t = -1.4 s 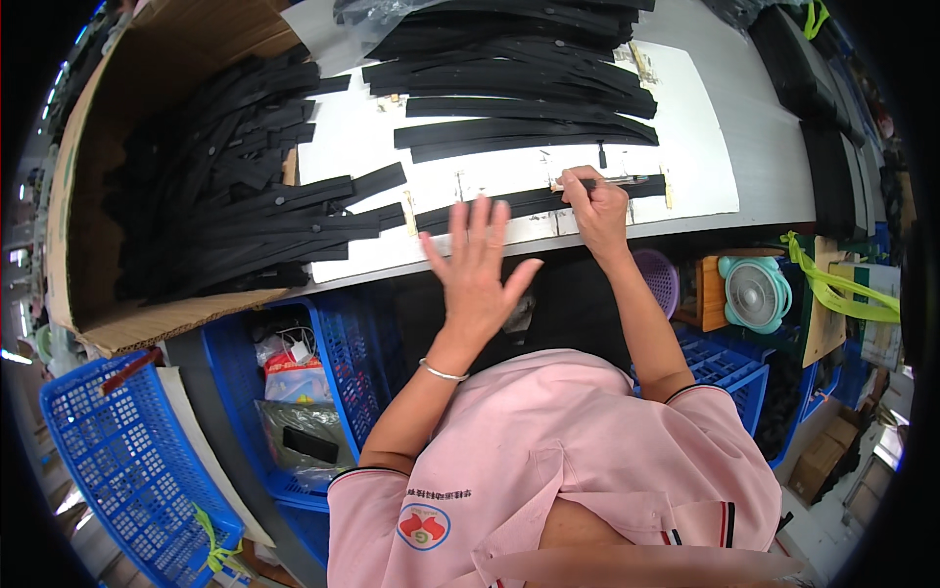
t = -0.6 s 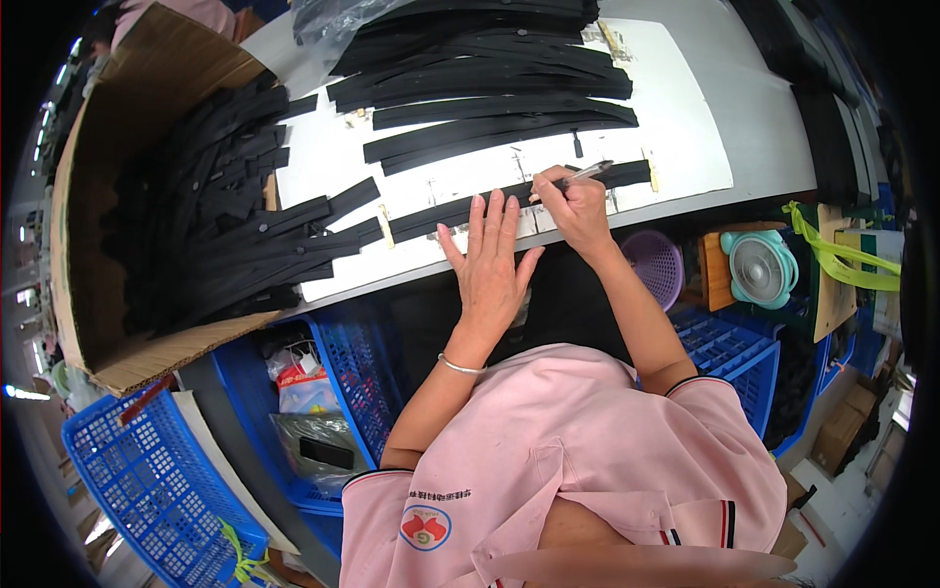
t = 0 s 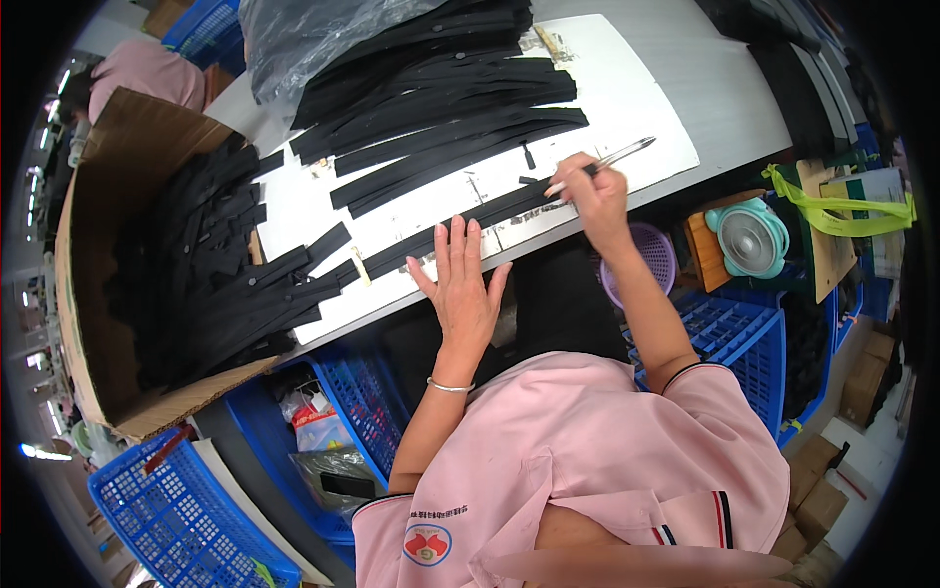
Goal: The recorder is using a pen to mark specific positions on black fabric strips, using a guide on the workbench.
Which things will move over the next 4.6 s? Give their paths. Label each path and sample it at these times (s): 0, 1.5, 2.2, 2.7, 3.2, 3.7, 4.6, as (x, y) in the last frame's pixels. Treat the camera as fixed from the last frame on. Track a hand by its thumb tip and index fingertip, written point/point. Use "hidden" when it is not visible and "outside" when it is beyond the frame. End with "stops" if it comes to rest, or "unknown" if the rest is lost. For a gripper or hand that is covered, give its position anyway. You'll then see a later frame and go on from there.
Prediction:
pen: (604, 162) (599, 164) (641, 159) (632, 149) (628, 140) (544, 253) (627, 222)
black fabric strip: (482, 218) (483, 217) (464, 153) (462, 166) stops
black fabric strip: hidden hidden (281, 312) (275, 315) (301, 295) (378, 247) (484, 210)
left hand: (505, 267)/(471, 225) (556, 197)/(553, 183) (536, 163)/(517, 136) (364, 286)/(354, 255) (406, 239)/(400, 224) (513, 223)/(489, 185) (454, 274)/(404, 243)
right hand: (559, 169)/(552, 180) (569, 171)/(567, 181) (605, 155)/(597, 168) (598, 146)/(591, 155) (593, 134)/(583, 141) (525, 219)/(517, 205) (613, 187)/(609, 167)

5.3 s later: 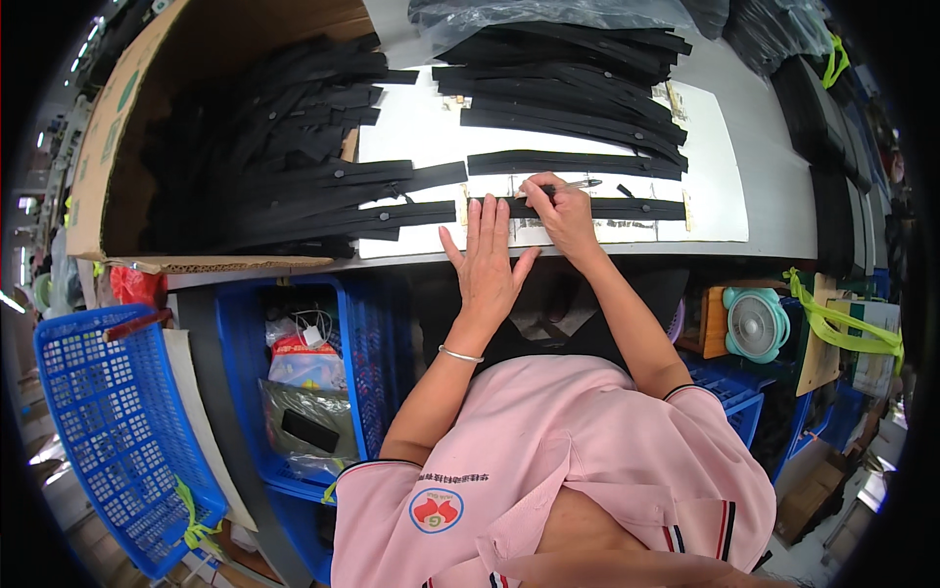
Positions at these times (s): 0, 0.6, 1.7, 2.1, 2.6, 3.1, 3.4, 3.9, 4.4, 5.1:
pen: (561, 187) (554, 191) (630, 194) (621, 197) (619, 199) (674, 237) (664, 257) (667, 258) (663, 259) (653, 263)
left hand: (533, 251)/(499, 204) (532, 252)/(500, 204) (550, 257)/(520, 203) (583, 267)/(568, 214) (578, 266)/(569, 214) (580, 266)/(569, 213) (539, 253)/(508, 203) (505, 251)/(484, 205) (498, 250)/(482, 205) (639, 221)/(641, 207)
right hand: (528, 187)/(524, 189) (523, 192)/(522, 195) (600, 187)/(596, 196) (595, 188)/(593, 195) (592, 195)/(589, 205) (661, 215)/(669, 195) (657, 226)/(666, 204) (662, 228)/(668, 207) (658, 229)/(667, 209) (652, 231)/(664, 209)

